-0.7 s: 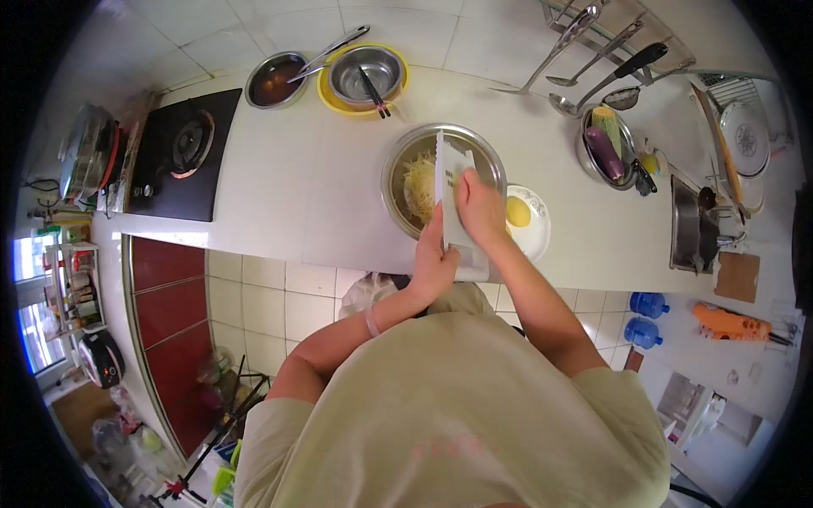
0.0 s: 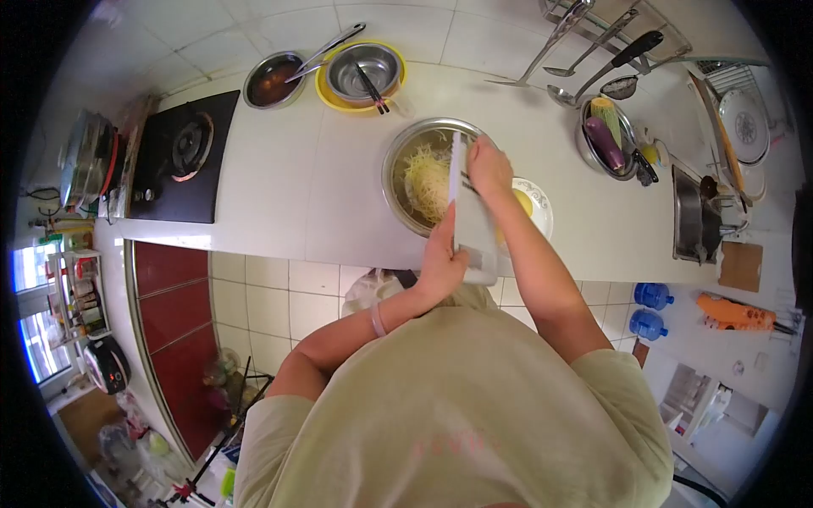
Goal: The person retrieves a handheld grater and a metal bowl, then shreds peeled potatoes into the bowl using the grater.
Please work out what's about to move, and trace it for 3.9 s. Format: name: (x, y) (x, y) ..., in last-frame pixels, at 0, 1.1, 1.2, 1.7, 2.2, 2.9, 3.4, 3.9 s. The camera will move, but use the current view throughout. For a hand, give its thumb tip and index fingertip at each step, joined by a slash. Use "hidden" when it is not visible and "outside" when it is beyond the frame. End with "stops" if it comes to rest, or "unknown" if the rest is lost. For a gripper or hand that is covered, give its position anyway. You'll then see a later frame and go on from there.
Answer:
white handheld grater: (471, 210) (456, 208) (459, 212) (472, 224) (458, 215) (446, 202) (410, 200) (420, 207)
small peeled potato piece: hidden hidden hidden (494, 184) (499, 405) hidden hidden hidden
left hand: (458, 253)/(452, 203) (442, 246)/(435, 198) (444, 251)/(439, 202) (449, 252)/(455, 204) (424, 229)/(441, 192) (414, 232)/(424, 186) (384, 241)/(385, 192) (401, 246)/(398, 197)
right hand: (475, 142)/(478, 145) (462, 146)/(464, 153) (469, 141)/(472, 148) (501, 185)/(505, 191) (502, 403)/(494, 407) (548, 215)/(550, 207) (495, 196)/(510, 175) (474, 163)/(488, 145)

